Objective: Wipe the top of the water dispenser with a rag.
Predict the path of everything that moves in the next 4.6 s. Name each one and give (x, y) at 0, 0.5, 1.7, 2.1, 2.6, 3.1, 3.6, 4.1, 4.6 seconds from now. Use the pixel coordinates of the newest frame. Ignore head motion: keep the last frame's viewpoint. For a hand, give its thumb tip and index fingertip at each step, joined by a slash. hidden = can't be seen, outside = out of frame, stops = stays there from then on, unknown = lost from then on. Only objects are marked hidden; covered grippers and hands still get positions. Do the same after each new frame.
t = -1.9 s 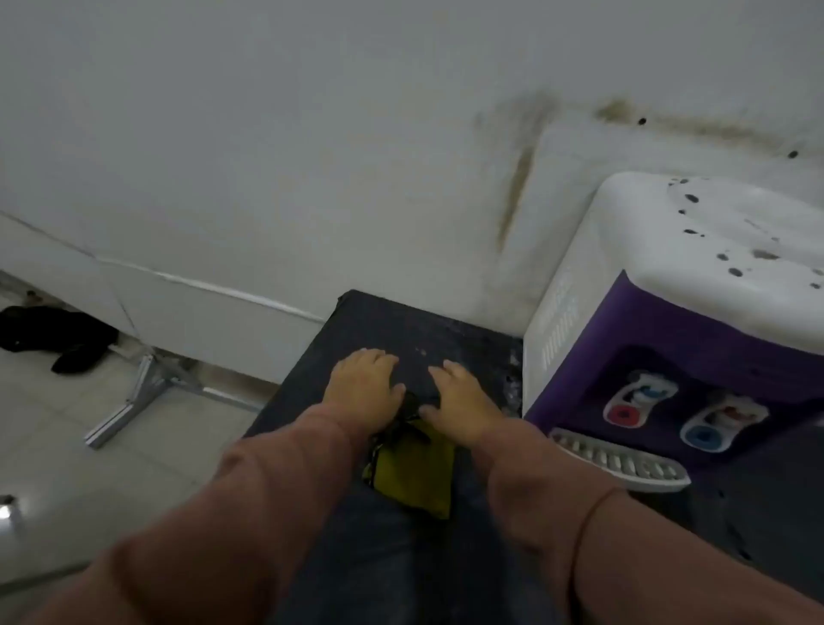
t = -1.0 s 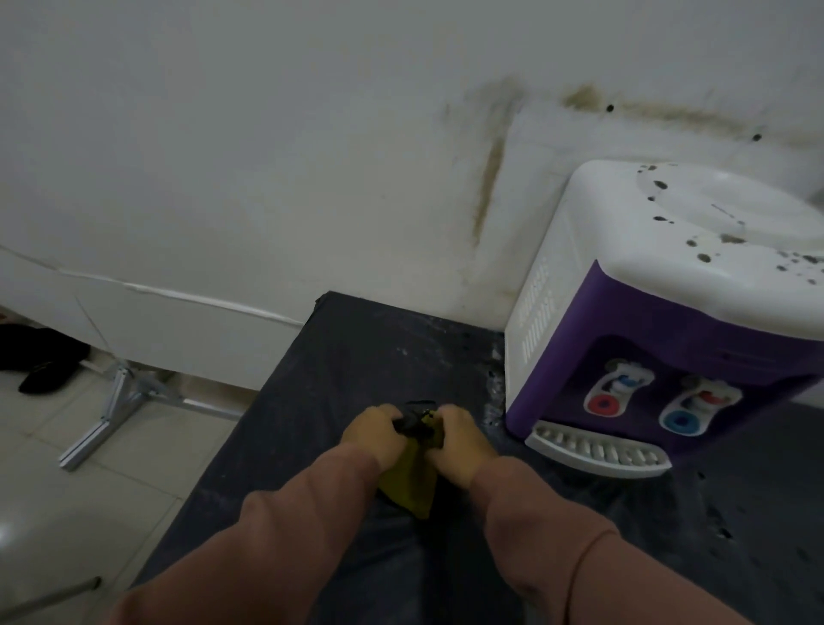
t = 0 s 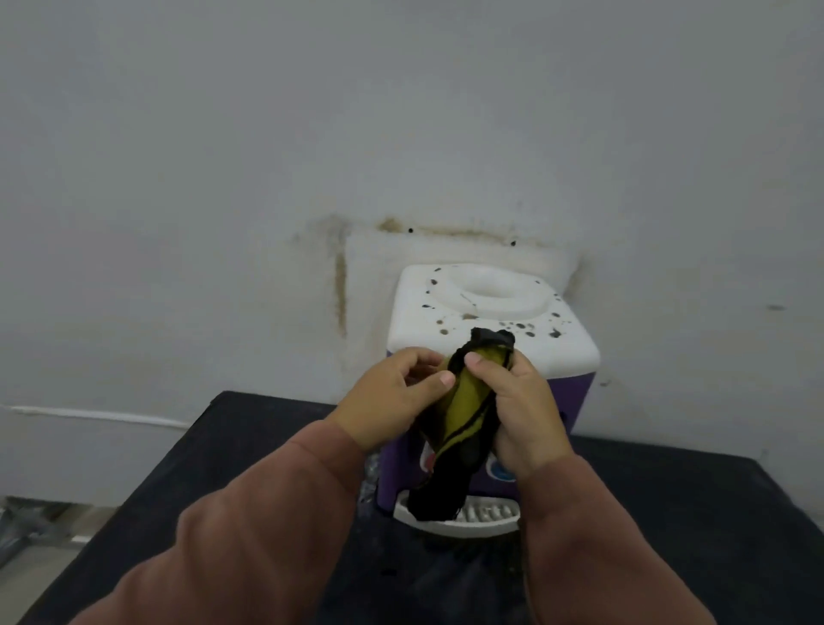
yellow and black rag: (461, 419) (616, 354) (537, 315) (561, 305) (568, 300) (562, 301) (543, 278) (557, 291) (528, 275)
left hand: (456, 377)/(449, 366) (513, 346)/(513, 324) (482, 329)/(476, 331) (488, 325)/(482, 298) (516, 320)/(520, 296) (521, 321)/(523, 298) (516, 333)/(507, 328) (522, 329)/(512, 331) (516, 334)/(506, 332)
right hand: (462, 359)/(460, 347) (597, 312)/(605, 299) (531, 336)/(522, 328) (552, 314)/(549, 330) (552, 311)/(549, 324) (544, 314)/(539, 325) (543, 278)/(536, 281) (542, 305)/(542, 307) (529, 284)/(528, 287)

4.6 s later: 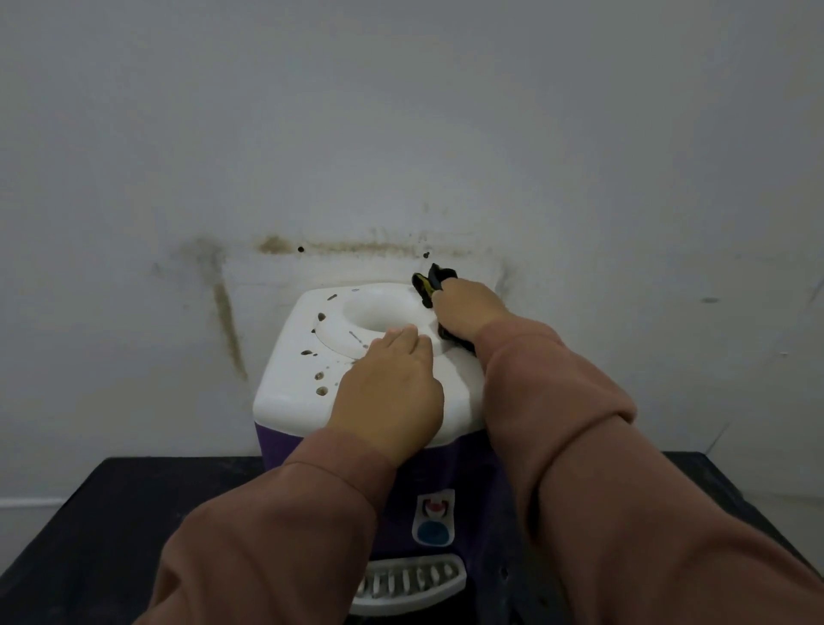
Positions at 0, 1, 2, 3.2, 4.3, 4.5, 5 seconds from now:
yellow and black rag: (438, 296) (397, 348) (385, 360) (370, 362) (371, 369) (353, 381) (360, 393)
left hand: (418, 382)/(414, 372) (436, 365)/(461, 350) (439, 414)/(438, 386) (416, 399)/(408, 382) (400, 354)/(388, 320) (382, 378)/(363, 333) (398, 404)/(390, 360)
right hand: (444, 305)/(446, 307) (408, 380)/(406, 359) (454, 369)/(437, 350) (442, 374)/(430, 367) stops

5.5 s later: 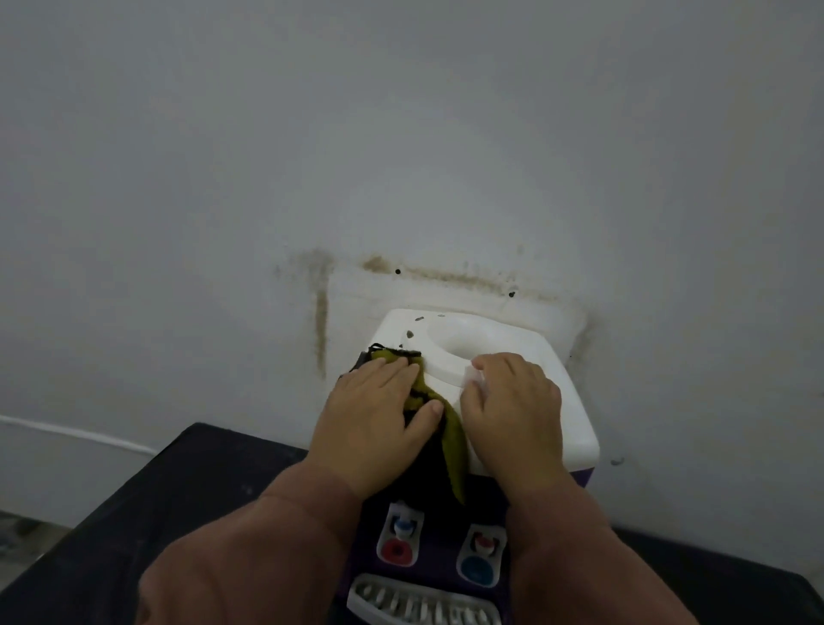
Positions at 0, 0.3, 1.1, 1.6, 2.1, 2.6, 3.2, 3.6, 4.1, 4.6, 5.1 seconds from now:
yellow and black rag: (415, 406) (406, 399) (420, 394) (420, 416) (420, 418) (436, 358) (425, 402) (422, 420) (429, 367) (414, 373) (403, 411)
left hand: (438, 402)/(423, 362) (377, 342)/(378, 340) (415, 332)/(406, 343) (415, 358)/(414, 349) (433, 380)/(432, 369) (417, 304)/(419, 307) (428, 344)/(416, 353) (434, 368)/(426, 348) (435, 317)/(436, 318) (411, 321)/(413, 322) (429, 400)/(426, 393)
right hand: (475, 381)/(472, 374) (478, 382)/(473, 376) (478, 384)/(474, 379) (477, 385)/(474, 378) (477, 385)/(474, 380) (478, 383)/(474, 380) (479, 388)/(474, 382) (478, 387)/(474, 381) (477, 381)/(471, 380) (478, 387)/(473, 380) (493, 383)/(479, 374)

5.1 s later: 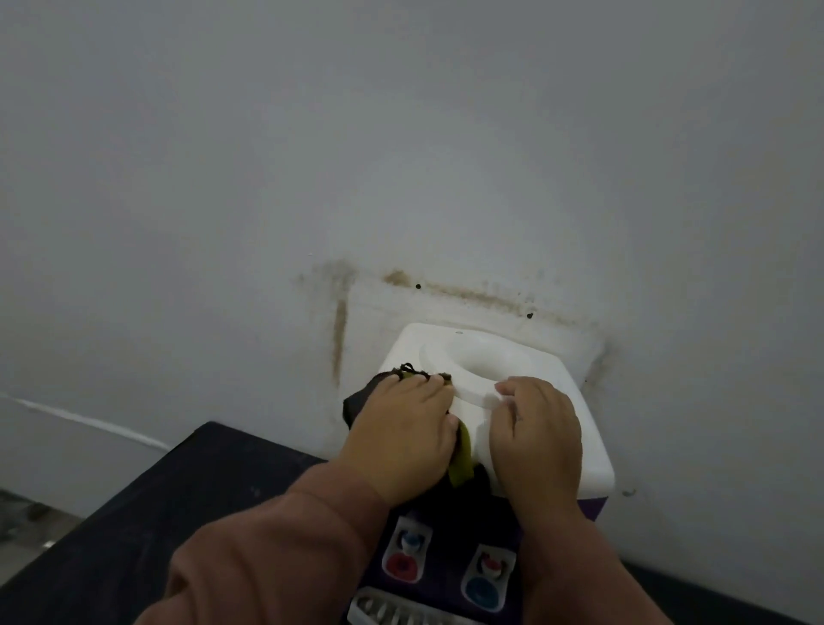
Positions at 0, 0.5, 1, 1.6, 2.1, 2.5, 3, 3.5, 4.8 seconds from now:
yellow and black rag: (418, 425) (437, 452) (445, 441) (436, 399) (431, 405) (423, 435) (439, 442) (501, 441) (500, 432)
left hand: (446, 416)/(442, 409) (467, 428)/(465, 407) (504, 444)/(502, 435) (438, 334)/(436, 342) (422, 348)/(420, 344) (477, 427)/(483, 402) (394, 405)/(417, 374) (428, 420)/(431, 405) (425, 421)/(428, 404)
right hand: (510, 404)/(496, 393) (540, 402)/(525, 391) (548, 393)/(530, 394) (503, 414)/(495, 417) (510, 414)/(501, 412) (509, 396)/(499, 388) (421, 426)/(431, 406) (452, 439)/(468, 421) (493, 428)/(487, 396)

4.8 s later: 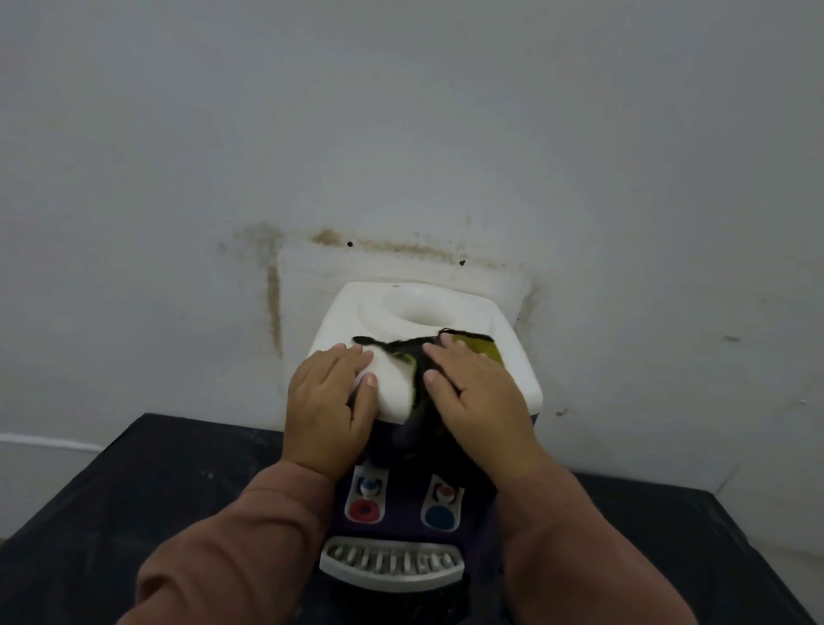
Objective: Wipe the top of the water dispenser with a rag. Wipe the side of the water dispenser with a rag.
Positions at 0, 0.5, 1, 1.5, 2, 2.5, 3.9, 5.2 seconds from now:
yellow and black rag: (438, 371) (430, 379) (414, 378) (362, 367) (346, 376) (309, 406) (303, 498) (298, 482)
left hand: (366, 372)/(368, 356) (358, 370)/(364, 355) (310, 405)/(323, 376) (413, 404)/(395, 346) (375, 411)/(361, 372) (330, 427)/(289, 374) (328, 500)/(311, 493) (322, 466)/(301, 471)
right hand: (430, 368)/(424, 340) (394, 379)/(387, 353) (369, 371)/(372, 349) (397, 351)/(390, 310) (390, 386)/(369, 360) (339, 438)/(330, 413) (323, 471)/(324, 438) (308, 532)/(304, 506)

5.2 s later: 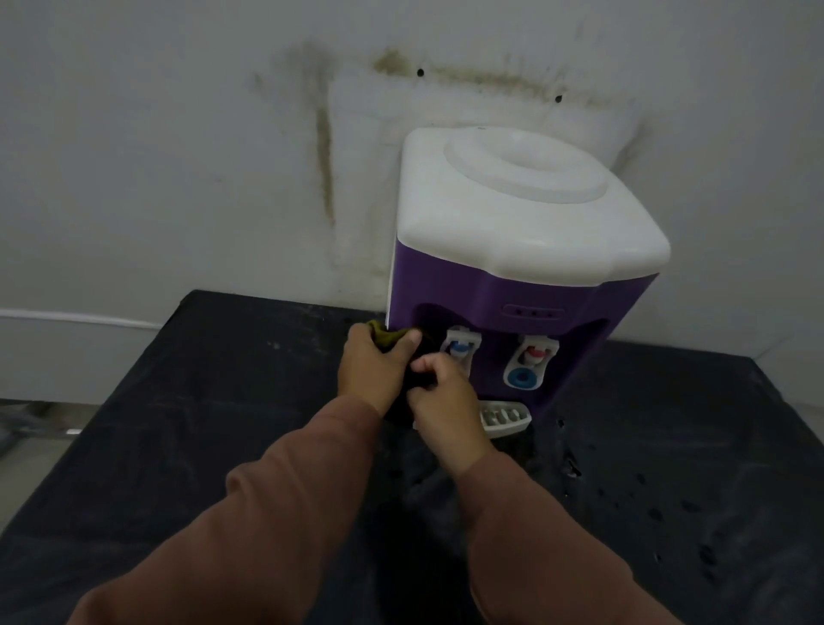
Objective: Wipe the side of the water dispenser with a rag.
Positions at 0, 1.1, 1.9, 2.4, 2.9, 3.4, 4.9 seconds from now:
yellow and black rag: (390, 345) (530, 302) (549, 300) (531, 309) (554, 301) (624, 323) (569, 392)
left hand: (413, 330)/(390, 335) (450, 332)/(451, 283) (484, 330)/(494, 259) (490, 315)/(507, 251) (517, 320)/(523, 254) (523, 387)/(533, 320) (534, 396)/(547, 331)
right hand: (411, 389)/(405, 366) (542, 311)/(558, 284) (558, 300)/(586, 276) (526, 319)/(547, 292) (546, 309)/(578, 285) (623, 324)/(635, 315) (546, 387)/(557, 391)

